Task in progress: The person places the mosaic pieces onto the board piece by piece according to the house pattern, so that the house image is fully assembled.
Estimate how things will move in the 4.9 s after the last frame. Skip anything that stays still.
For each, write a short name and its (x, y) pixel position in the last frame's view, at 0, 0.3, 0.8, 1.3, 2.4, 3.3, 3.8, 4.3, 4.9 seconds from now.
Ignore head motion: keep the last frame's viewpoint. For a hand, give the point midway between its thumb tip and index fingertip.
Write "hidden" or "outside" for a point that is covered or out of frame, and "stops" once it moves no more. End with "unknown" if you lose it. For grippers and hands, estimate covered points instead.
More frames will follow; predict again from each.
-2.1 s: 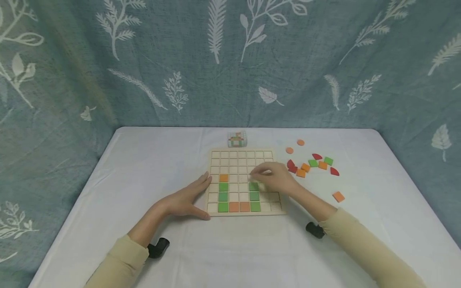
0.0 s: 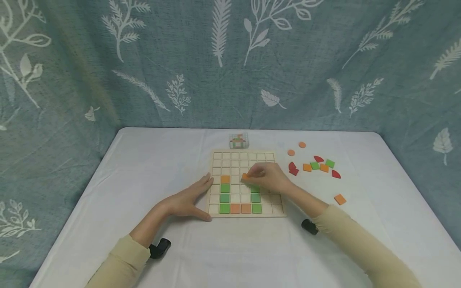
orange square tile: (246, 177) (236, 179) stops
orange square tile: (307, 167) (307, 167) (307, 167) hidden (295, 169) (246, 180) stops
right hand: (238, 178) (228, 180) (235, 176) (284, 168) (284, 169) (236, 179) (238, 179) (286, 169) (312, 169)

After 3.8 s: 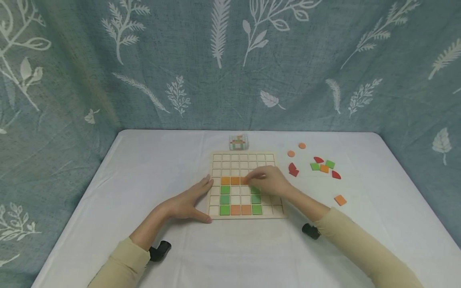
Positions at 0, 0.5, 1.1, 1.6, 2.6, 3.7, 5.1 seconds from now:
orange square tile: (324, 169) (324, 170) (324, 171) (314, 169) (254, 182) stops
red quarter-circle tile: (336, 175) (336, 175) (336, 175) (336, 175) (336, 175) (336, 175) (288, 170)
right hand: (238, 179) (286, 169) (311, 168) (302, 168) (243, 181) (285, 177) (278, 171)

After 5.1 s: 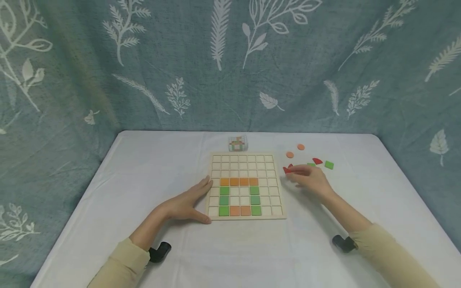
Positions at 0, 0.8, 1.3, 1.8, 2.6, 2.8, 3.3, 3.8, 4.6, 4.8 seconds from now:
red quarter-circle tile: (287, 170) (220, 180) (215, 183) stops
red quarter-circle tile: (318, 161) (318, 161) (318, 161) (318, 161) (317, 160) (317, 159) (302, 158) (268, 177) (263, 181) (263, 182)
right hand: (277, 171) (211, 179) (209, 179) (238, 168) (305, 160) (305, 160) (290, 159) (256, 178) (256, 179) (263, 174)

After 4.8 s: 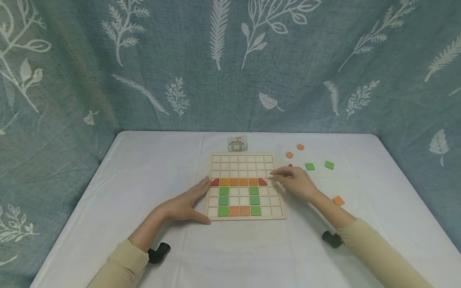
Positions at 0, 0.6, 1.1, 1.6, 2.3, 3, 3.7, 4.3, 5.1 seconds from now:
red quarter-circle tile: (292, 173) (292, 173) (293, 173) (283, 170) (225, 173) stops
green square tile: (310, 166) (310, 166) (310, 166) (310, 166) (310, 166) (310, 166) (310, 166) (305, 168) (241, 173)
right hand: (263, 174) (299, 166) (287, 170) (272, 171) (217, 172) (219, 169) (289, 164) (293, 165) (232, 172)

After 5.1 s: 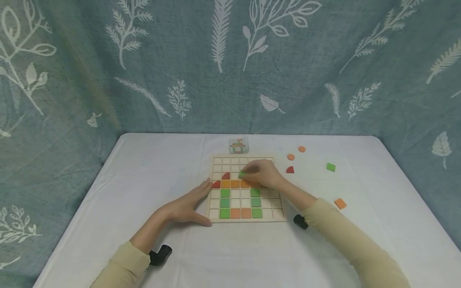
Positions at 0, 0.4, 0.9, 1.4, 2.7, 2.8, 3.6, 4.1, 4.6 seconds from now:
green square tile: (331, 167) (331, 167) (331, 167) hidden (273, 173) (263, 174) (244, 177) stops
right hand: (233, 173) (227, 173) (242, 167) (302, 163) (264, 172) (255, 173) (235, 174) (263, 167) (282, 173)

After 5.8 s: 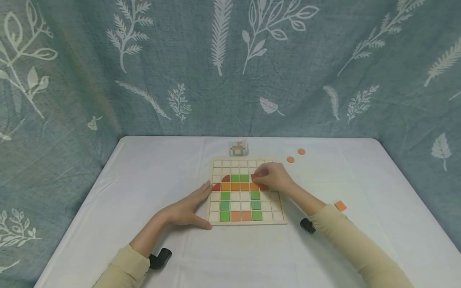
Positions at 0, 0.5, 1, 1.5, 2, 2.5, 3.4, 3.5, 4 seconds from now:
orange square tile: (340, 206) (340, 206) (340, 206) (340, 206) (331, 201) (288, 183) (245, 170) stops
right hand: (244, 177) (246, 172) (282, 172) (319, 193) (320, 199) (279, 182) (237, 168) (237, 167) (275, 155)

